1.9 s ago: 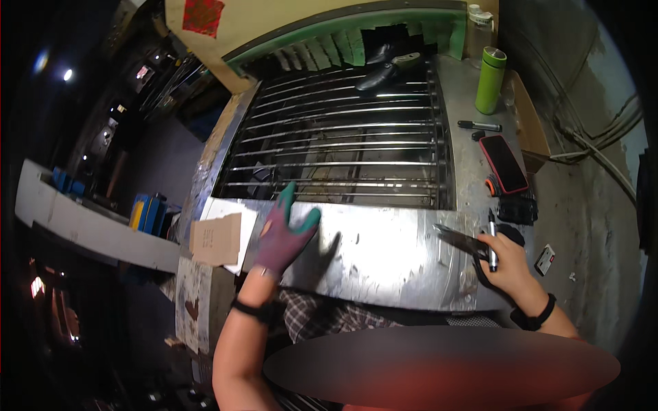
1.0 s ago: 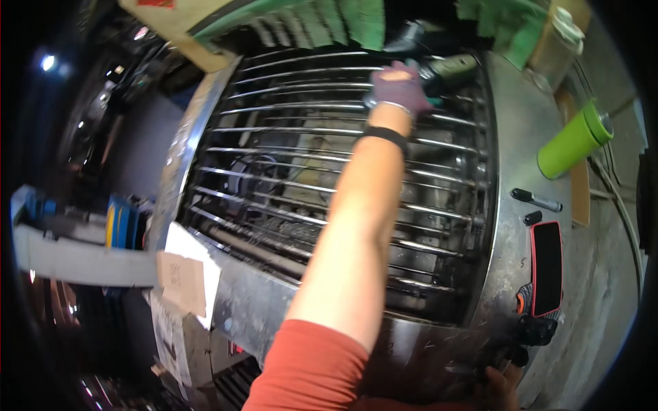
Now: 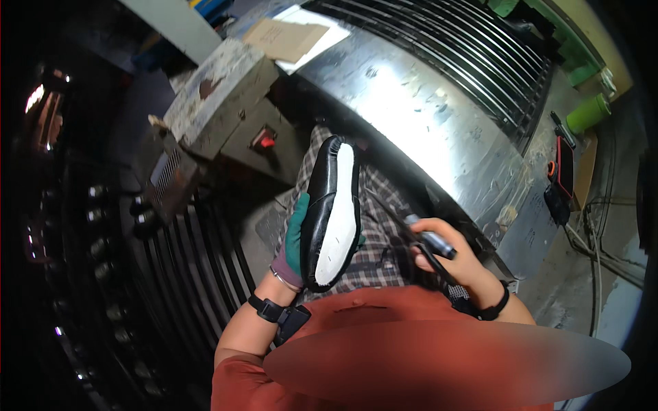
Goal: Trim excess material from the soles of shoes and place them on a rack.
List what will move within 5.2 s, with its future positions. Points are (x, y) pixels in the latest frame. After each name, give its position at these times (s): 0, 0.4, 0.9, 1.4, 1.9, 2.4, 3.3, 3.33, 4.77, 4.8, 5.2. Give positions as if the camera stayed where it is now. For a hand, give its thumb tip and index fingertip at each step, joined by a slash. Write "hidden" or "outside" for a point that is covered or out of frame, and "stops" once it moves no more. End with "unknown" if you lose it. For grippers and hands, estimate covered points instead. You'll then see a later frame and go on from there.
black leather shoe on green last: (331, 214) (299, 237) (298, 237) (299, 237) (301, 240) (304, 209) (169, 267) (165, 271) hidden hidden hidden
large black-handled scissors: (411, 236) (353, 241) (366, 243) (365, 243) (362, 259) (408, 171) (357, 210) (361, 210) (506, 197) (507, 195) (507, 205)
silver and black marker pen: (432, 237) (383, 248) (395, 238) (391, 234) (385, 238) (405, 182) (376, 214) (380, 214) (518, 212) (520, 208) (519, 219)
left hand: (308, 196)/(350, 198) (298, 222)/(335, 215) (299, 218)/(332, 213) (299, 216)/(331, 211) (324, 229)/(336, 214) (314, 250)/(327, 210) (181, 259)/(177, 260) (171, 259)/(167, 263) (390, 128)/(389, 101) (401, 125)/(401, 95) (413, 85)/(402, 64)
right hand: (418, 258)/(414, 229) (362, 263)/(354, 242) (386, 260)/(372, 237) (392, 251)/(372, 235) (396, 264)/(367, 251) (401, 198)/(393, 183) (360, 232)/(354, 208) (366, 230)/(361, 207) (504, 217)/(515, 200) (504, 217)/(515, 200) (505, 223)/(519, 204)

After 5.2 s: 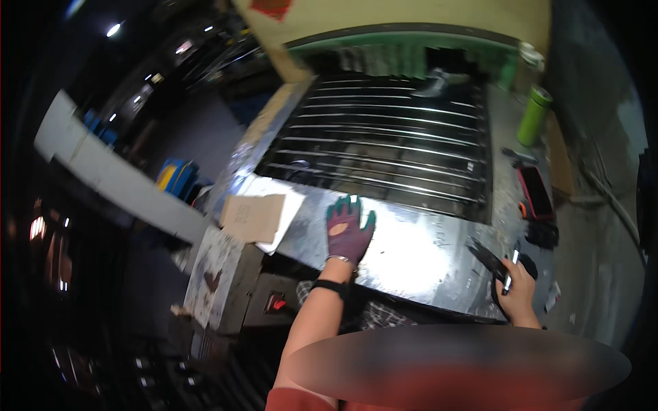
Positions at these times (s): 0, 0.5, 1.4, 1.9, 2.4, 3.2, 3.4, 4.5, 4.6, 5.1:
large black-handled scissors: (495, 267) (490, 265) (492, 261) (498, 260) (499, 257) (495, 254) (499, 254) (499, 242) (501, 245) (500, 255)
silver and black marker pen: (511, 271) (509, 266) (506, 259) (512, 263) (515, 261) (512, 259) (515, 257) (515, 246) (516, 252) (516, 257)
left hand: (371, 215)/(354, 199) (361, 215)/(349, 201) (357, 214)/(348, 202) (365, 319)/(388, 292) (415, 403)/(450, 378) (364, 226)/(354, 218) (366, 222)/(354, 211) (365, 220)/(354, 206) (365, 220)/(354, 207) (358, 226)/(346, 211)
right hand: (500, 281)/(504, 261) (495, 282)/(502, 263) (499, 274)/(500, 258) (499, 277)/(506, 257) (506, 274)/(510, 253) (500, 272)/(506, 252) (501, 272)/(509, 253) (504, 259)/(511, 243) (505, 261)/(512, 245) (502, 271)/(509, 251)

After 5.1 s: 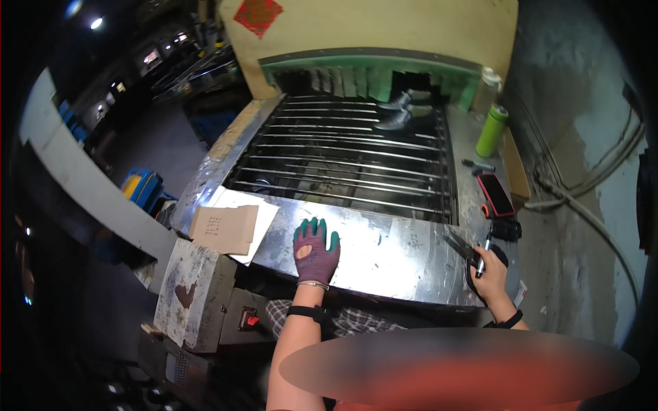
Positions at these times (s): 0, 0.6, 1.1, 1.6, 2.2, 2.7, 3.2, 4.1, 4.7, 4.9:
black leather shoe on green last: (405, 119) (405, 119) (411, 123) (400, 163) (324, 365) (322, 374) (317, 383) (318, 383) (349, 366) (328, 388)
large black-handled scissors: (469, 254) (462, 268) (478, 287) (467, 267) (393, 343) (347, 370) (367, 366) (371, 370) (358, 296) (347, 342)
silver and black marker pen: (484, 254) (480, 269) (484, 285) (484, 268) (408, 334) (371, 363) (383, 349) (383, 348) (363, 350) (357, 351)
left hand: (334, 236)/(321, 222) (345, 212)/(330, 189) (397, 150)/(383, 116) (396, 170)/(390, 182) (339, 382)/(340, 364) (344, 393)/(352, 382) (342, 398)/(348, 377) (348, 401)/(353, 379) (327, 389)/(299, 368) (338, 388)/(319, 371)
right hand: (473, 268)/(477, 250) (470, 286)/(474, 265) (469, 300)/(475, 281) (475, 282)/(477, 262) (407, 350)/(392, 335) (361, 380)/(347, 369) (392, 360)/(372, 357) (399, 358)/(373, 363) (370, 321)/(358, 316) (359, 355)/(350, 342)

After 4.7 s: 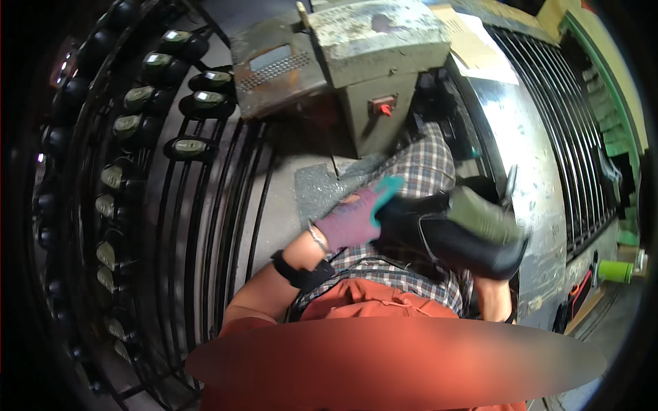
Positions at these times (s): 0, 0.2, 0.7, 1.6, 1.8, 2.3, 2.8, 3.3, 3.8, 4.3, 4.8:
black leather shoe on green last: (452, 232) (409, 225) (250, 209) (187, 160) stops
black leather shoe on green last: (612, 177) (612, 177) (612, 177) (612, 177) (612, 177) (612, 177) (604, 180) (590, 187) (462, 204) (428, 215) (428, 213)
large black-handled scissors: (509, 200) (455, 215) (425, 203) (515, 234) (540, 255) (534, 299) (528, 317) (537, 297) (487, 273) (451, 238) (448, 256)
silver and black marker pen: (455, 237) (451, 231) (440, 217) (526, 246) (547, 269) (537, 315) (530, 321) (540, 313) (499, 277) (469, 259) (474, 262)
left hand: (389, 225)/(394, 181) (406, 236)/(400, 204) (254, 208)/(246, 192) (269, 176)/(271, 171) (401, 143)/(402, 123) (569, 172)/(579, 145) (582, 171)/(599, 155) (569, 182)/(560, 182) (425, 239)/(427, 232) (399, 259)/(403, 241) (409, 252)/(416, 245)
right hand: (491, 226)/(483, 211) (454, 236)/(449, 218) (418, 220)/(424, 197) (511, 256)/(525, 234) (532, 274)/(548, 257) (524, 312)/(540, 305) (515, 319)/(538, 310) (526, 313)/(544, 303) (482, 290)/(493, 263) (453, 261)/(446, 239) (461, 279)/(464, 256)

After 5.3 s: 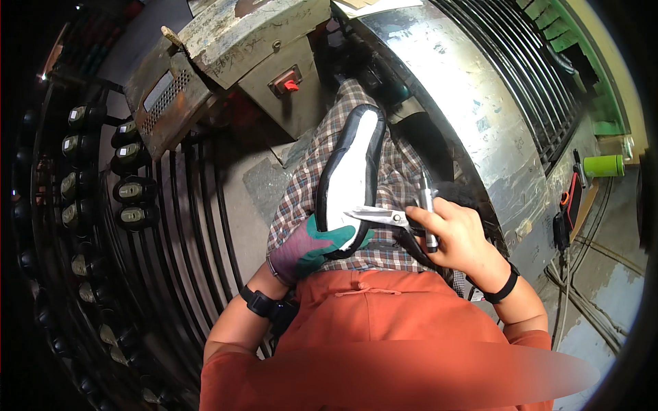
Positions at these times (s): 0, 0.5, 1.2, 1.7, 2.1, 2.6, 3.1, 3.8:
black leather shoe on green last: (351, 182) (352, 184) (346, 177) (348, 171) (299, 234) (156, 283) (146, 293) hidden
large black-handled scissors: (396, 218) (382, 206) (389, 203) (447, 156) (384, 177) (360, 167) (394, 172) (529, 210)
silver and black marker pen: (429, 214) (411, 211) (419, 216) (465, 179) (408, 197) (382, 176) (413, 178) (538, 227)
left hand: (352, 233)/(362, 212) (352, 245)/(360, 212) (343, 246)/(353, 209) (348, 246)/(349, 205) (345, 220)/(334, 191) (187, 252)/(183, 239) (151, 277)/(149, 299) (492, 70)/(489, 36)
right hand: (421, 235)/(411, 212) (402, 225)/(392, 201) (397, 229)/(384, 204) (449, 173)/(438, 152) (388, 195)/(382, 169) (360, 188)/(359, 159) (398, 190)/(393, 164) (522, 231)/(539, 216)

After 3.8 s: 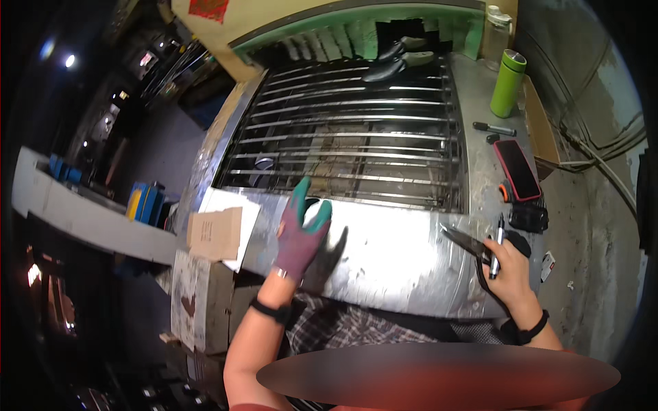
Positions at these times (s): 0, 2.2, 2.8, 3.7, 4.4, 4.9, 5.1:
black leather shoe on green last: (398, 68) (314, 372) (317, 369) (320, 368) (322, 367) (328, 375) (313, 393)
large black-handled scissors: (476, 248) (344, 369) (352, 374) (358, 368) (358, 334) (332, 363) (325, 371)
silver and black marker pen: (497, 249) (366, 367) (363, 367) (370, 355) (373, 334) (350, 363) (340, 368)
left hand: (329, 213)/(303, 184) (299, 382)/(331, 361) (300, 379)/(330, 361) (302, 379)/(330, 362) (300, 385)/(327, 368) (323, 384)/(319, 372) (296, 402)/(297, 394)
right hand: (486, 267)/(488, 243) (355, 381)/(345, 366) (364, 380)/(349, 370) (388, 364)/(358, 365) (363, 344)/(352, 326) (342, 378)/(334, 359) (338, 381)/(322, 365)

